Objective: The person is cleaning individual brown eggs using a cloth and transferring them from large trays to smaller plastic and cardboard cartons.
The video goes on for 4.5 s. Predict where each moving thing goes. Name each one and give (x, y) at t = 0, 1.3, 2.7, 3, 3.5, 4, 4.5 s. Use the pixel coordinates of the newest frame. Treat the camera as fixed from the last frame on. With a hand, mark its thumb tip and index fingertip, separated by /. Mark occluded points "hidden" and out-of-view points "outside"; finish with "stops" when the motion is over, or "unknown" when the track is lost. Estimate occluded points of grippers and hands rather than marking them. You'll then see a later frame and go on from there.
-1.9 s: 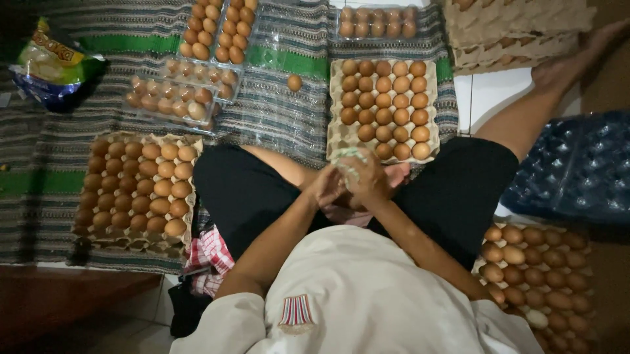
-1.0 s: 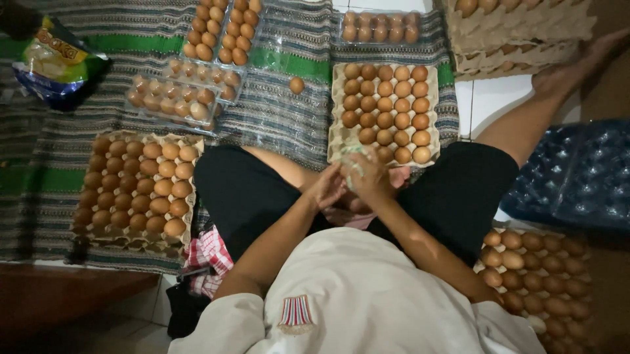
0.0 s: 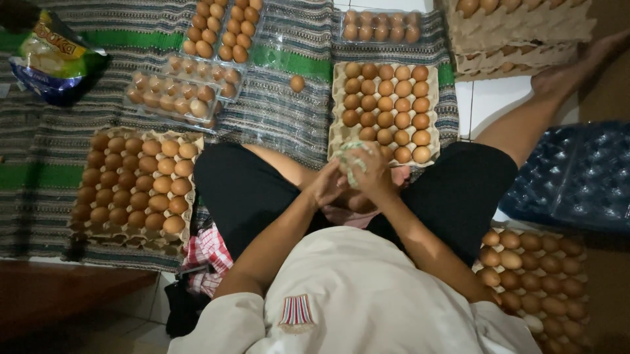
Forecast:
green and white checked cloth: (352, 160) (365, 150) (339, 164) (357, 162) (356, 160) (340, 161) (340, 164)
left hand: (337, 159)/(339, 160) (340, 158)/(350, 150) (338, 161)/(339, 170) (338, 154)/(343, 166) (339, 160)/(344, 158) (338, 159)/(344, 164) (338, 158)/(345, 164)
right hand: (346, 164)/(345, 153) (365, 154)/(366, 125) (335, 177)/(334, 171) (352, 151)/(354, 147) (354, 157)/(358, 149) (339, 170)/(339, 163) (339, 177)/(338, 168)

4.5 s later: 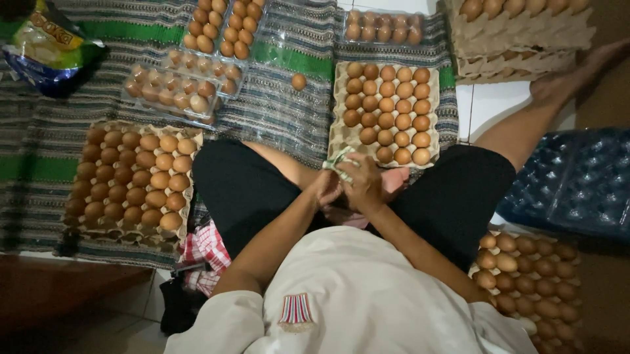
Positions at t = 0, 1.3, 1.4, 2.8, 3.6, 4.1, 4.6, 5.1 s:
green and white checked cloth: (341, 164) (367, 179) (365, 179) (345, 160) (366, 170) (358, 161) (346, 160) (340, 168)
left hand: (337, 158)/(344, 165) (355, 165)/(352, 159) (352, 164)/(348, 157) (342, 164)/(337, 160) (346, 160)/(349, 153) (341, 160)/(343, 159) (340, 165)/(337, 165) (342, 172)/(344, 168)
right hand: (339, 177)/(338, 169) (360, 150)/(361, 148) (364, 149)/(365, 147) (346, 167)/(344, 162) (358, 151)/(360, 147) (351, 160)/(354, 155) (344, 167)/(342, 163) (336, 180)/(334, 176)

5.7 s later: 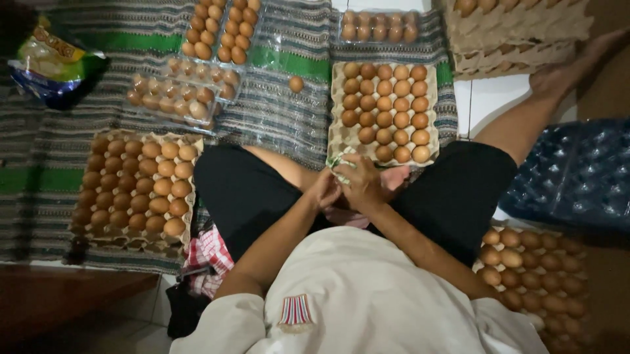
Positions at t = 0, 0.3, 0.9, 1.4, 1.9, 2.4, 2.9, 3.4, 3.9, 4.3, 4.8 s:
green and white checked cloth: (340, 167) (362, 166) (357, 162) (359, 164) (349, 160) (340, 161) (336, 169) (342, 162) (345, 153) (353, 158) (349, 154)
left hand: (339, 165)/(341, 165) (341, 160)/(347, 154) (339, 157)/(342, 161) (340, 159)/(341, 155) (340, 160)/(342, 164) (337, 168)/(341, 165) (345, 191)/(340, 162) (338, 163)/(341, 162) (338, 157)/(339, 162) stops
right hand: (335, 178)/(335, 172) (353, 151)/(357, 148) (350, 157)/(354, 151) (352, 150)/(356, 146) (350, 161)/(349, 157) (334, 172)/(335, 168) (336, 184)/(330, 176) (338, 170)/(337, 165) (342, 161)/(343, 155) (347, 154)/(350, 149) (348, 160)/(346, 153)

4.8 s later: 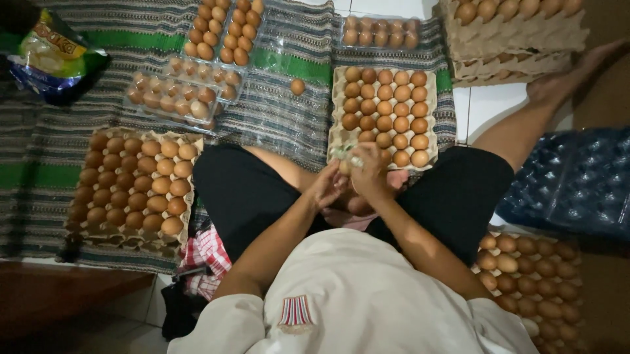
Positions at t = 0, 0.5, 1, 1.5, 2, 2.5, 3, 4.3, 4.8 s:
green and white checked cloth: (349, 156) (340, 163) (335, 170) (344, 162) (353, 162) (356, 164) (347, 161) (354, 161) (342, 156)
right hand: (348, 162)/(347, 155) (337, 174)/(336, 168) (330, 178)/(329, 176) (337, 168)/(339, 164) (349, 158)/(350, 154) (348, 154)/(351, 146) (344, 167)/(343, 162) (346, 154)/(351, 147) (339, 163)/(341, 157)

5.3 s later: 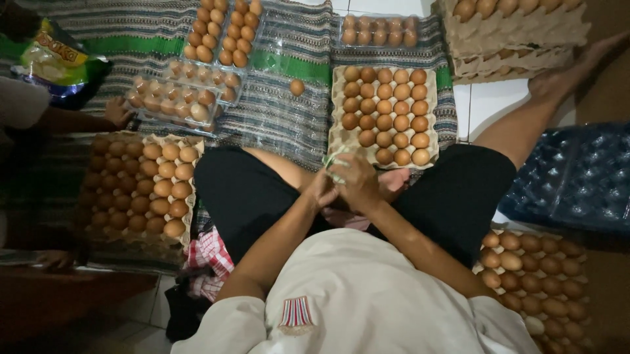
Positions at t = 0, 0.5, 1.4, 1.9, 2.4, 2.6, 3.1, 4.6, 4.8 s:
green and white checked cloth: (336, 165) (338, 161) (363, 177) (362, 172) (353, 158) (359, 176) (357, 175) (339, 164) (359, 162)
left hand: (346, 188)/(347, 171) (336, 159)/(341, 163) (354, 166)/(351, 156) (355, 168)/(351, 156) (352, 169)/(341, 147) (345, 160)/(342, 150) (342, 158)/(341, 150) (337, 162)/(338, 160) (339, 155)/(341, 157)
right hand: (333, 177)/(331, 171) (332, 173)/(332, 168) (362, 147)/(360, 144) (354, 148)/(356, 143) (348, 157)/(352, 148) (357, 151)/(361, 147) (352, 144)/(354, 141) (338, 178)/(335, 167) (352, 150)/(355, 143)

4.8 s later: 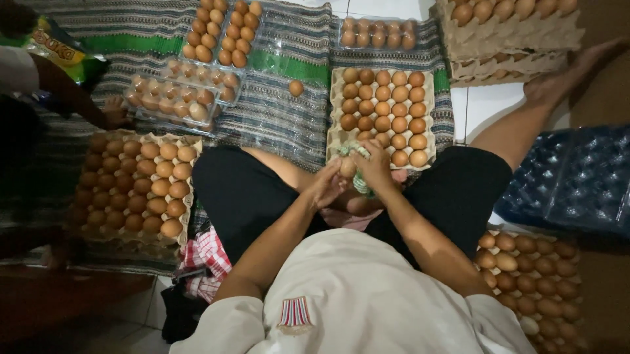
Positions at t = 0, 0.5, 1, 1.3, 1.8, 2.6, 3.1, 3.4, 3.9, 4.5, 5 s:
green and white checked cloth: (358, 165) (359, 168) (344, 160) (345, 161) (359, 169) (335, 170) (345, 159) (341, 162) (336, 170) stops
left hand: (339, 159)/(341, 160) (340, 159)/(343, 160) (336, 165)/(339, 166) (337, 163)/(337, 167) (339, 162)/(344, 161) (322, 165)/(338, 166) (338, 161)/(338, 161) (315, 202)/(333, 165) (337, 163)/(336, 165) (340, 183)/(342, 163) (333, 164)/(342, 164)
right hand: (352, 154)/(355, 147) (353, 152)/(353, 145) (346, 170)/(342, 160) (346, 167)/(345, 159) (351, 153)/(351, 148) (335, 182)/(333, 174) (342, 168)/(342, 159) (337, 169)/(337, 164) (332, 184)/(331, 174) (333, 181)/(330, 175) (331, 183)/(327, 177)

